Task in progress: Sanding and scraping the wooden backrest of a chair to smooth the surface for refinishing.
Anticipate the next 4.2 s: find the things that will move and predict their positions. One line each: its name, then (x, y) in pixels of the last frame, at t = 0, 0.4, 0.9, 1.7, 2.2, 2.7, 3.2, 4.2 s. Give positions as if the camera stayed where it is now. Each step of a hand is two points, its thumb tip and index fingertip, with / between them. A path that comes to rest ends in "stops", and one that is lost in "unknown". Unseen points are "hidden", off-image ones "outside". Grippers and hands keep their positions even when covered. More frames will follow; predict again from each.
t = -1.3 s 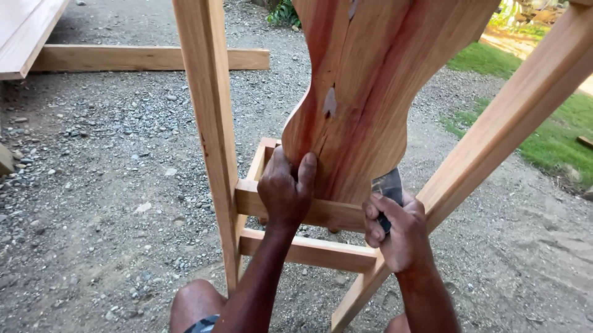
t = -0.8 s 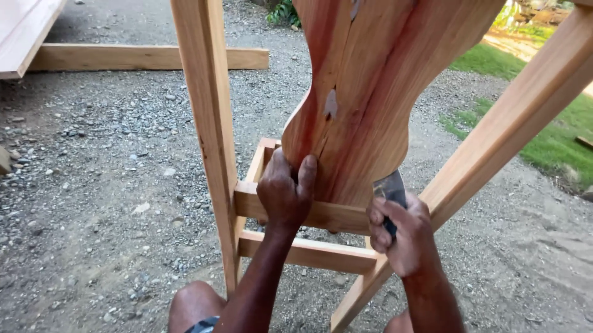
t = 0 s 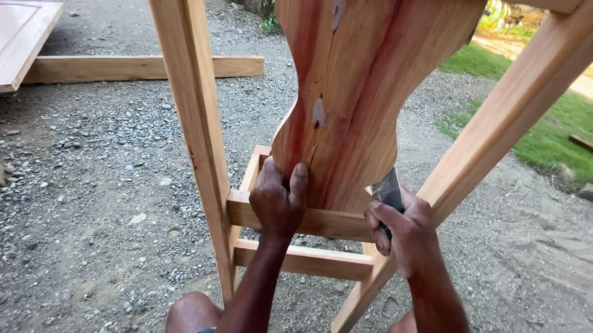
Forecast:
metal scraper blade with dark handle: (388, 195) (390, 185) (392, 182) (400, 177) (402, 175) (400, 169) (403, 163) (399, 159)
right hand: (373, 201)/(376, 206) (375, 197)/(377, 203) (377, 194)/(378, 197) (385, 188)/(387, 194) (388, 188)/(392, 190) (389, 176)/(391, 160) (391, 176)/(390, 165) (390, 166)/(390, 155)

